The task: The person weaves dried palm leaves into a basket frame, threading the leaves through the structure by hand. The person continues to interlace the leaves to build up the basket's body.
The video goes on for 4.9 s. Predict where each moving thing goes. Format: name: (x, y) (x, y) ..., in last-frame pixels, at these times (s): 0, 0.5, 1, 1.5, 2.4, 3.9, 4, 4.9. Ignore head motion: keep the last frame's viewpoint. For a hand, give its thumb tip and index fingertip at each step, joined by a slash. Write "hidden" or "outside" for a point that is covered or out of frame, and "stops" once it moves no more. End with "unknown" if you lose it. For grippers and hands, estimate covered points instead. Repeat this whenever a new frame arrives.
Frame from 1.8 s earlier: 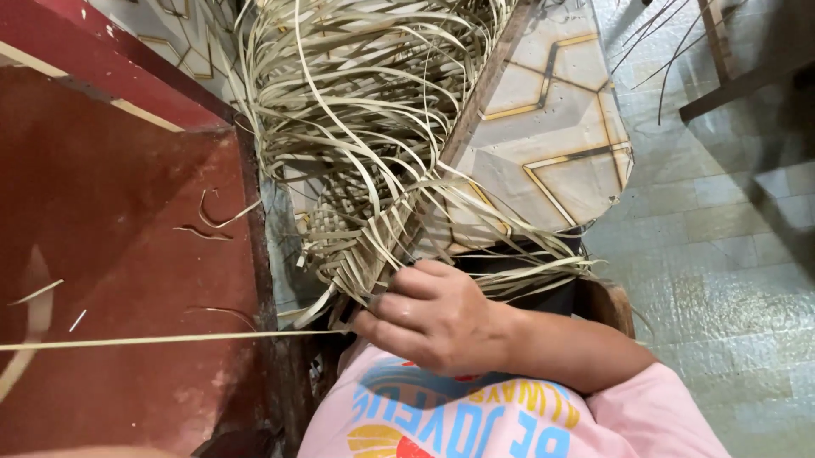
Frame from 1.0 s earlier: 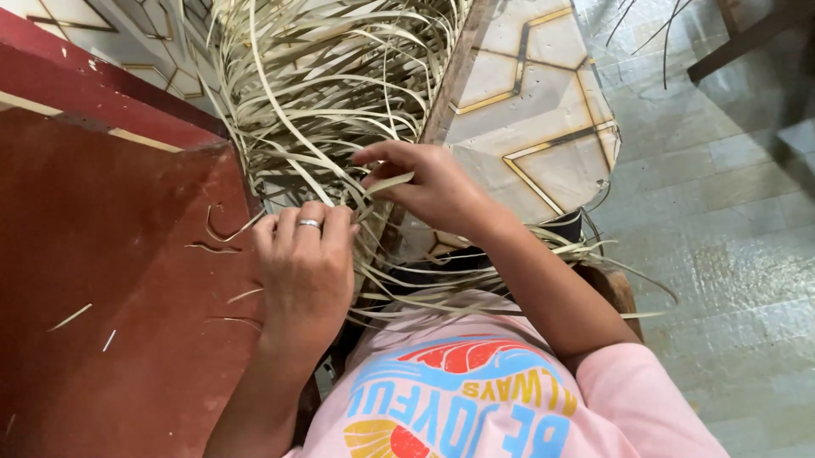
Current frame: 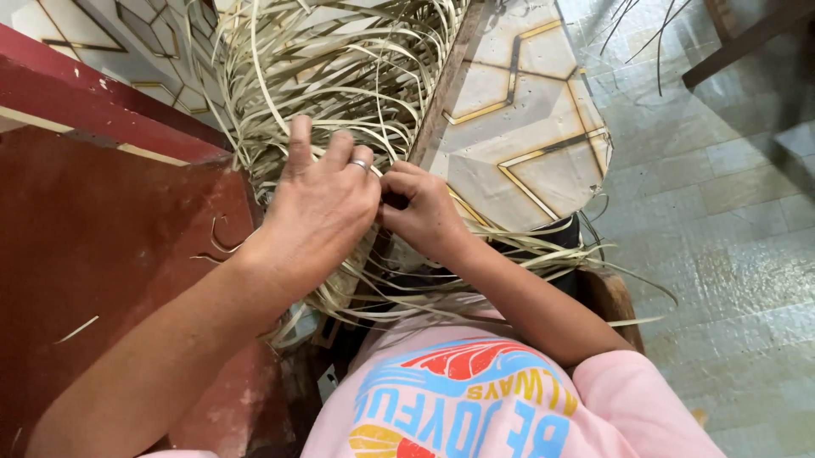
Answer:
partly woven bunch of dried palm leaves: (344, 121) (351, 155) (341, 199) (321, 145) (323, 157) (330, 158) (333, 162) (333, 149)
single long palm leaf strip: (311, 169) (232, 137) (105, 86) (240, 155) (354, 214) hidden hidden hidden
left hand: (355, 197)/(361, 184) (261, 119)/(274, 105) (295, 78)/(313, 129) unknown
right hand: (381, 203)/(387, 207) (356, 204)/(361, 204) (358, 153)/(354, 125) (356, 168)/(352, 147) (387, 213)/(376, 205) (384, 254)/(384, 207) (445, 236)/(434, 205) (349, 217)/(348, 207)

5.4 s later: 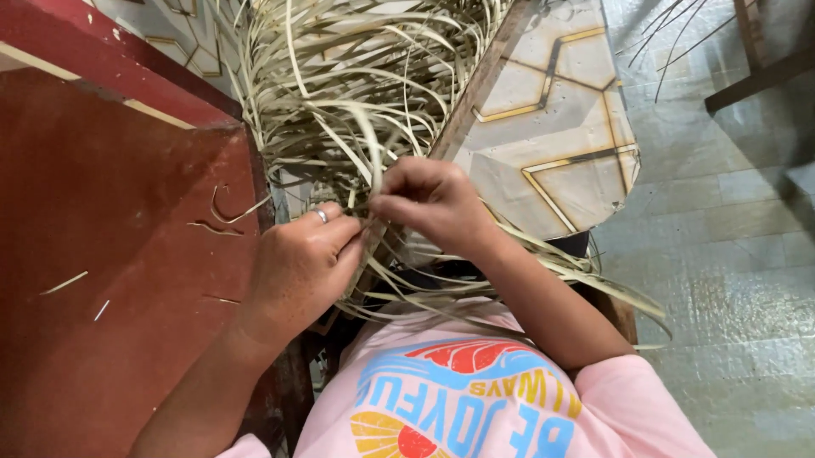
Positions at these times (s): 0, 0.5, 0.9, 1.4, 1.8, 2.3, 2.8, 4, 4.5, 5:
left hand: (362, 233)/(359, 238) (356, 223)/(348, 248) (363, 234)/(356, 248) (378, 225)/(369, 232) (356, 226)/(367, 223) (366, 223)/(360, 229) (361, 222)/(352, 226) (373, 210)/(368, 210) (364, 215)/(363, 217) (371, 207)/(374, 206)
right hand: (370, 207)/(373, 200) (398, 230)/(382, 218) (376, 213)/(379, 202) (390, 263)/(388, 250) (383, 243)/(389, 247) (385, 253)/(389, 254) (413, 190)/(403, 176) (389, 262)/(387, 257) (388, 224)/(387, 221) (388, 202)/(389, 178)

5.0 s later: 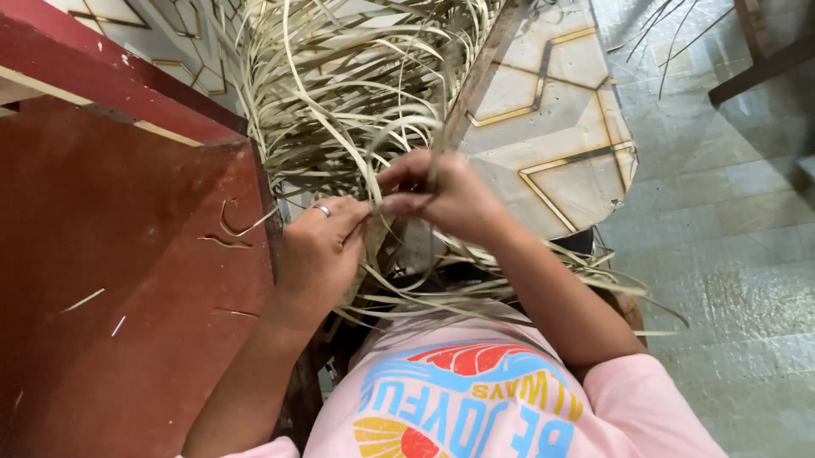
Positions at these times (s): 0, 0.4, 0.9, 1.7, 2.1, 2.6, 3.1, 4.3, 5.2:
partly woven bunch of dried palm leaves: (357, 142) (353, 145) (359, 148) (356, 144) (357, 144) (361, 142) (363, 140) (368, 149) (339, 161)
left hand: (367, 213)/(370, 211) (376, 224)/(362, 234) (377, 214)/(372, 215) (375, 211)/(357, 228) (384, 211)/(363, 225) (384, 207)/(365, 211) (387, 198)/(379, 202) (192, 17)/(190, 30) (331, 239)/(314, 252)
right hand: (383, 207)/(384, 183) (390, 177)/(397, 166) (427, 235)/(432, 200) (396, 186)/(398, 169) (405, 228)/(414, 215) (404, 228)/(418, 227) (487, 178)/(495, 125) (519, 247)/(519, 230) (385, 211)/(367, 175)

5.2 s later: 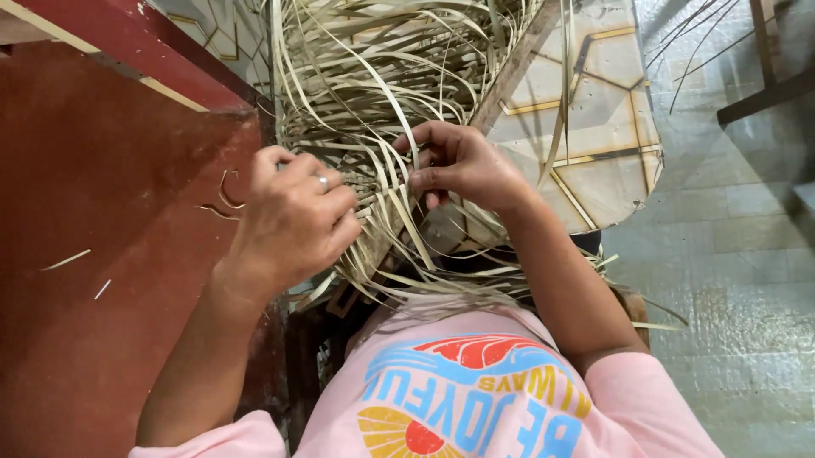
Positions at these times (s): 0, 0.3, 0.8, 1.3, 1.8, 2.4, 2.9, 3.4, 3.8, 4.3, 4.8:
partly woven bunch of dried palm leaves: (372, 127) (369, 133) (366, 144) (377, 166) (379, 166) (417, 221) (386, 165) (387, 129) (403, 121) (413, 110) (423, 111)
left hand: (358, 206)/(338, 218) (166, 248)/(173, 258) (386, 193)/(372, 189) (402, 199)/(390, 215) (417, 301)/(413, 297) outside (78, 416)/(83, 422) unknown
right hand: (411, 185)/(396, 147) (407, 185)/(395, 153) (388, 285)/(395, 236) (408, 294)/(416, 245) (538, 350)/(534, 334) (534, 345)/(531, 364) (455, 246)/(485, 120) (511, 181)/(518, 186) (582, 230)/(590, 249) (646, 228)/(645, 245) (520, 123)/(516, 102)

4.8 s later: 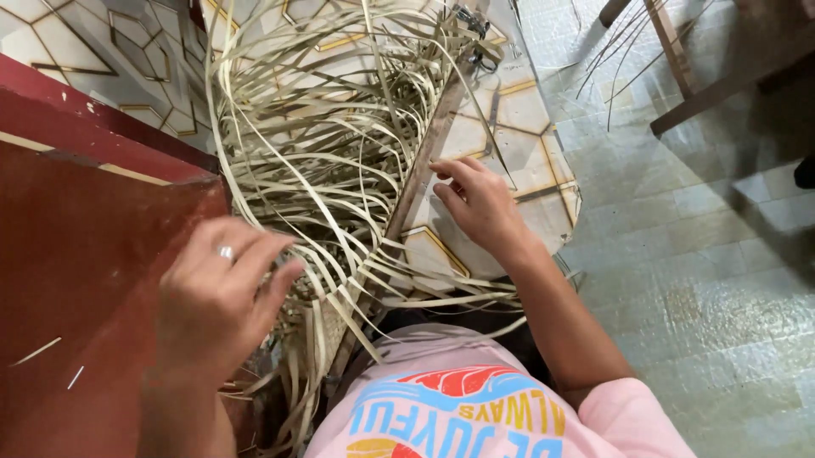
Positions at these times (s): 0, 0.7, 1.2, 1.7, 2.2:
partly woven bunch of dried palm leaves: (329, 204) (348, 173) (330, 189) (311, 206) (303, 213)
left hand: (299, 268)/(299, 244) (235, 71)/(283, 49) unknown
right hand: (437, 186)/(432, 167) (481, 109)/(486, 75) (489, 137)/(483, 126) (389, 233)/(382, 227) (364, 230)/(361, 231)

